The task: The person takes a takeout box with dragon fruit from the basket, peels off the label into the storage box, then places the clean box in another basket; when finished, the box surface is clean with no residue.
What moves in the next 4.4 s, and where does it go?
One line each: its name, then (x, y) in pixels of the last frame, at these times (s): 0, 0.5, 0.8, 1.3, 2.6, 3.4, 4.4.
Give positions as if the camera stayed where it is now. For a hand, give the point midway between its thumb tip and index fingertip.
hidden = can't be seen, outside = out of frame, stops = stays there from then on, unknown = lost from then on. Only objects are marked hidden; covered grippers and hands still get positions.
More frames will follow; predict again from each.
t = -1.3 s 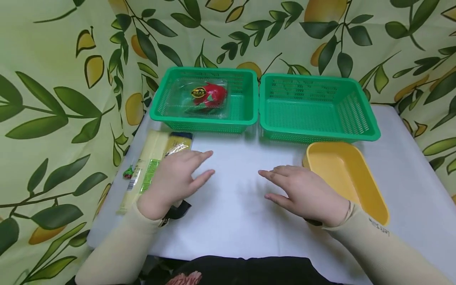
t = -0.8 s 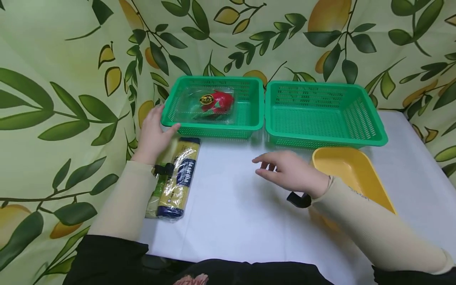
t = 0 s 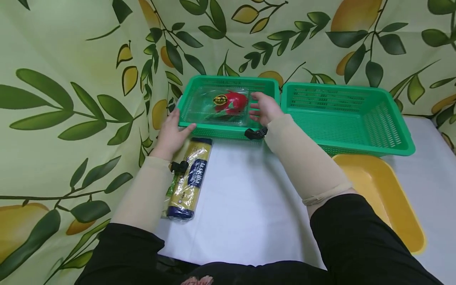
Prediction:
clear plastic box with dragon fruit: (219, 105) (217, 105) (217, 105) (217, 105) (221, 87) (252, 119) (272, 171)
black and gold oval sticker label: (220, 100) (219, 99) (219, 99) (219, 99) (226, 77) (256, 113) (277, 167)
right hand: (254, 94) (250, 98) (247, 99) (247, 98) (255, 82) (286, 117) (308, 173)

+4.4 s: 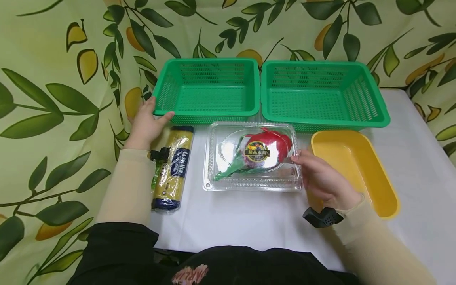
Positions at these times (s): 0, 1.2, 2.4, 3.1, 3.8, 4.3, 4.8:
clear plastic box with dragon fruit: (252, 156) (252, 172) stops
black and gold oval sticker label: (257, 151) (252, 167) stops
right hand: (290, 155) (286, 175) (283, 163) (267, 170) stops

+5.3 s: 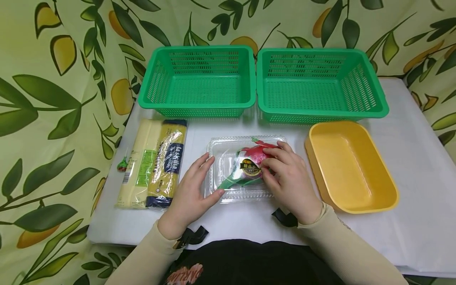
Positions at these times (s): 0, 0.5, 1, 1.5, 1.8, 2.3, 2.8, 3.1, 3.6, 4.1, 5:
black and gold oval sticker label: (250, 167) (253, 171) (270, 166) (318, 149) (343, 140) (340, 155) (332, 168) (331, 169) stops
right hand: (265, 169) (270, 172) (289, 167) (341, 154) (366, 145) (361, 158) (350, 168) (349, 168) (354, 159) (314, 157) (290, 164)

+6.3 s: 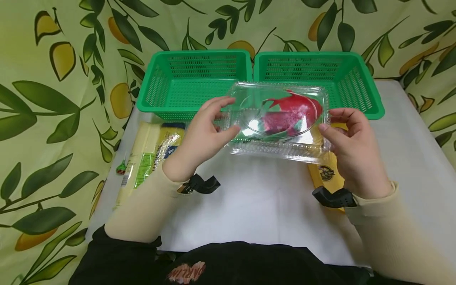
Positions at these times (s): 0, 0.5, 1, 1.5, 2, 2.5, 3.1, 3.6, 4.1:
clear plastic box with dragon fruit: (278, 121) (297, 100) (305, 87) (314, 75) (316, 78) (305, 83) (303, 88) stops
left hand: (240, 113) (259, 86) (273, 73) (284, 61) (289, 62) (289, 73) (286, 82) (287, 83) (291, 78)
right hand: (329, 119) (349, 94) (357, 75) (363, 60) (359, 61) (346, 74) (341, 77) (337, 77) (342, 64)

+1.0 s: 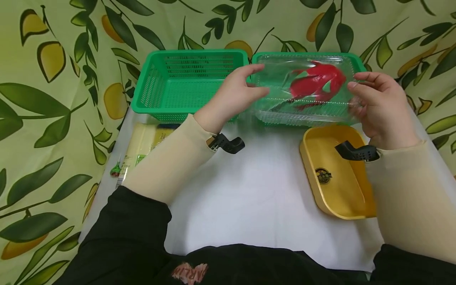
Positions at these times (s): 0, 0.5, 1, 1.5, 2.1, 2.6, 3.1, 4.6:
clear plastic box with dragon fruit: (304, 89) (312, 76) (315, 79) (303, 84) (301, 89) stops
left hand: (271, 75) (282, 62) (287, 63) (287, 74) (284, 82) (285, 84) (289, 79) unknown
right hand: (356, 77) (362, 62) (358, 63) (344, 75) (339, 79) (336, 79) (340, 65) unknown

